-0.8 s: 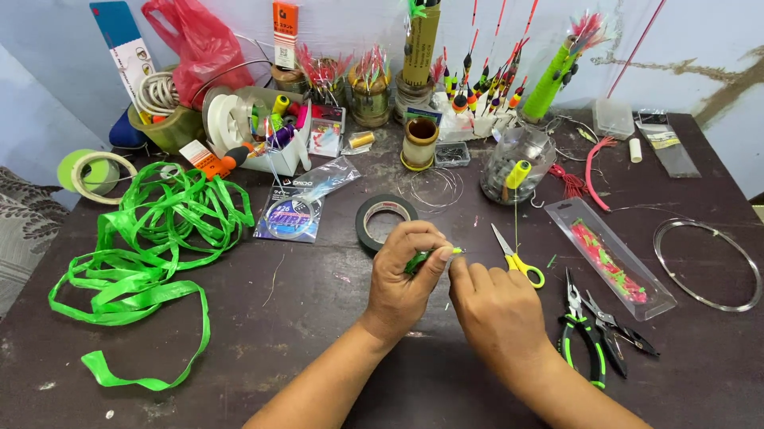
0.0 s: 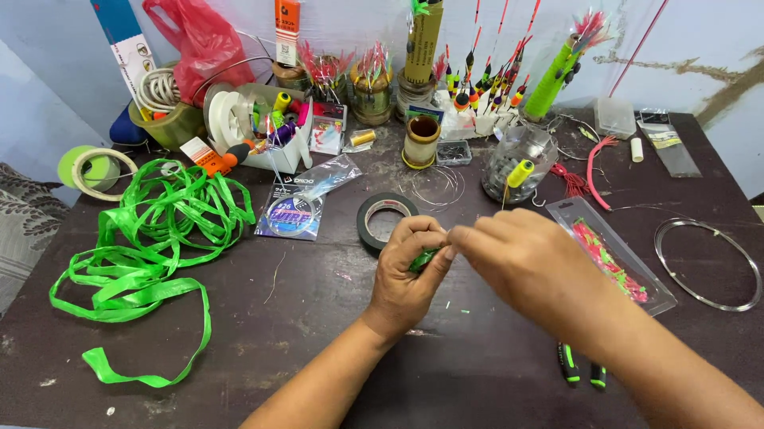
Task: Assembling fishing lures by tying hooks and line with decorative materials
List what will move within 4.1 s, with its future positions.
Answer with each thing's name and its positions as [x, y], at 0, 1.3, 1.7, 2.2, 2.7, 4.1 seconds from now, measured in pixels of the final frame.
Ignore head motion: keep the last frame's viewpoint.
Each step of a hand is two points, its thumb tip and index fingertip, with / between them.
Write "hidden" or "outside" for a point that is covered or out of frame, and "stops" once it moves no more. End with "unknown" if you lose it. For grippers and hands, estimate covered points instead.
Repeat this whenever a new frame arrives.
thin yellow tying thread: [504, 203] [533, 231] [502, 204] [517, 218] [498, 217] [504, 209]
right hand: [461, 252]/[456, 246] [468, 264]/[478, 277] [477, 243]/[481, 248] [517, 261]/[497, 247] [463, 269]/[474, 237] [473, 251]/[469, 249]

